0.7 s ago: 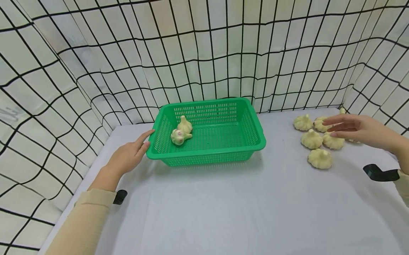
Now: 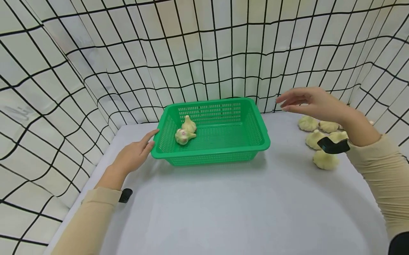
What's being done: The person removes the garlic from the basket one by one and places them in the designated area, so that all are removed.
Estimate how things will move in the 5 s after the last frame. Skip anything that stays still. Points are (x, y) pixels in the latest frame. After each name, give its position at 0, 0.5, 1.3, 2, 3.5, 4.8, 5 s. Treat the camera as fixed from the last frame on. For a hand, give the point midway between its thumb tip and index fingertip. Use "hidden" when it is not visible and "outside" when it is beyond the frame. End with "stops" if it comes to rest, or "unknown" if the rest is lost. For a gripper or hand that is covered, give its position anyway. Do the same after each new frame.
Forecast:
garlic bulb with purple streaks: (183, 137) (183, 137) (183, 137) (183, 137) (188, 138) (213, 118) (217, 117)
right hand: (272, 107) (226, 107) (186, 123) (174, 131) (179, 138) (205, 120) (209, 117)

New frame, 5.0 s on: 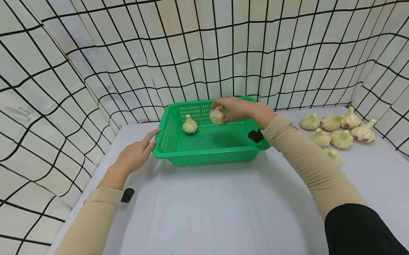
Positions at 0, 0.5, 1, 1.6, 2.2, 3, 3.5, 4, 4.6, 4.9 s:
garlic bulb with purple streaks: (218, 116) (229, 115) (249, 118) (280, 122) (323, 127) (358, 144) (360, 155) (359, 157) (350, 154) (349, 154)
right hand: (210, 117) (221, 118) (242, 121) (271, 124) (311, 128) (344, 144) (346, 154) (344, 155) (336, 154) (336, 154)

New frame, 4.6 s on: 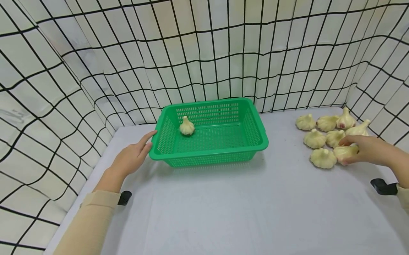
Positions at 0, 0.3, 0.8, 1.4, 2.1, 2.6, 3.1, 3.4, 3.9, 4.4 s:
right hand: (331, 154) (331, 154) (338, 148) (316, 124) (267, 108) (237, 100) (214, 98) (200, 104) (186, 121) (179, 127)

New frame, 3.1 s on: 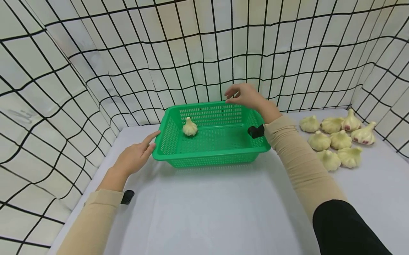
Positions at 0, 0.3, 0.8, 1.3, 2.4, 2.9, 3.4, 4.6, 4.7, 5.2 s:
pale garlic bulb: (190, 128) (190, 128) (190, 128) (188, 128) (188, 136) (190, 137) (191, 131) (212, 120) (215, 119) (233, 122)
right hand: (217, 99) (203, 105) (190, 122) (182, 127) (180, 136) (181, 138) (182, 131) (204, 121) (206, 121) (223, 122)

